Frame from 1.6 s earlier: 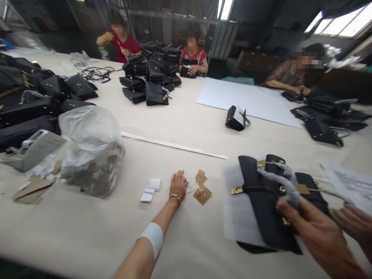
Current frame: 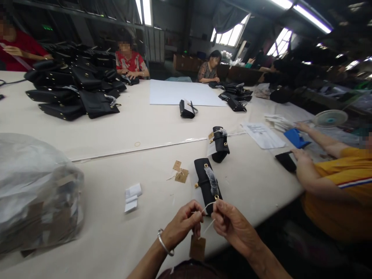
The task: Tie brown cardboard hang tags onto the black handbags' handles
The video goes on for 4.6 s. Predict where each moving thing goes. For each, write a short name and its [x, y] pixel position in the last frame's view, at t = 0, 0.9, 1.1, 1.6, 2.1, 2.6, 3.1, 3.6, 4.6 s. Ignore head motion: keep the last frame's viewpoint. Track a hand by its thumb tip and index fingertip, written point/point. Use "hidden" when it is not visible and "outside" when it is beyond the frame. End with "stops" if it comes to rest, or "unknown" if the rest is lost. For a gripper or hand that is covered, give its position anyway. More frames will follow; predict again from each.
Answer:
brown cardboard hang tag: [198, 247] [225, 201] [229, 194] [226, 189] [223, 189] [230, 178] [220, 170] [210, 162] [194, 161]
left hand: [204, 213]/[204, 218] [205, 184]/[209, 184] [209, 178]/[212, 174] [201, 174]/[203, 178] [203, 177]/[204, 180] [199, 162]/[196, 169] [201, 173]/[199, 176] [196, 159]/[196, 165] [193, 159]/[191, 164]
right hand: [217, 202]/[216, 213] [232, 178]/[226, 177] [217, 170]/[218, 186] [214, 169]/[214, 180] [211, 166]/[214, 185] [217, 176]/[213, 173] [223, 162]/[216, 162] [209, 160]/[210, 165] [208, 175]/[209, 166]

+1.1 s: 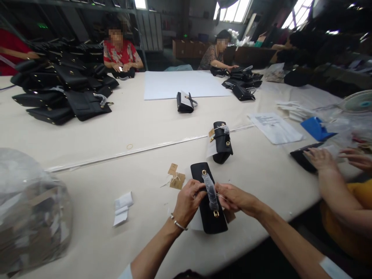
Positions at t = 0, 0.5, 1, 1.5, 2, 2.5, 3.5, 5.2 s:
black handbag with wrapped handle: [209, 197] [209, 197] [209, 197] [209, 197] [209, 197] [209, 197] [206, 195] [238, 156]
brown cardboard hang tag: [230, 215] [226, 207] [222, 205] [232, 191] [219, 180] [207, 171] [190, 166] hidden
left hand: [205, 190]/[209, 185] [197, 184]/[199, 189] [199, 187]/[200, 192] [194, 171]/[190, 179] [197, 182]/[195, 186] [190, 167]/[190, 174] [188, 165]/[186, 171] unknown
right hand: [215, 183]/[216, 201] [212, 180]/[213, 192] [208, 175]/[212, 198] [216, 186]/[212, 181] [223, 171]/[214, 169] [206, 169]/[208, 173] [204, 186]/[207, 172] [205, 102]/[206, 104]

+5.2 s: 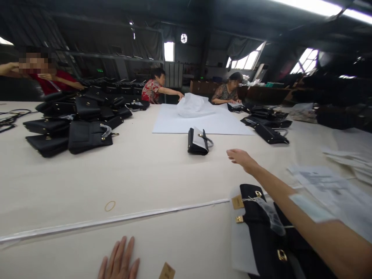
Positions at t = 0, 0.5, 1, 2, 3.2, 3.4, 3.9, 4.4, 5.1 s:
black handbag with wrapped handle: [198, 141] hidden hidden outside outside stops
brown cardboard hang tag: [167, 272] [167, 272] [167, 272] [167, 272] outside outside hidden hidden hidden

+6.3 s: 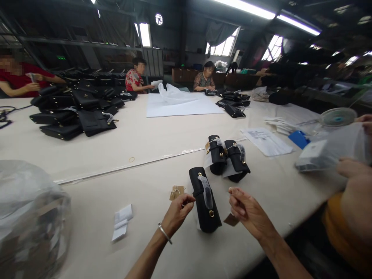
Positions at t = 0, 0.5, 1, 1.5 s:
brown cardboard hang tag: [232, 219] [219, 198] [206, 173] [199, 169]
left hand: [195, 205]/[197, 203] [203, 186]/[205, 189] [193, 173]/[194, 176] [194, 168]/[197, 171]
right hand: [230, 190]/[228, 193] [205, 187]/[205, 192] [210, 176]/[207, 176] [202, 170]/[206, 177]

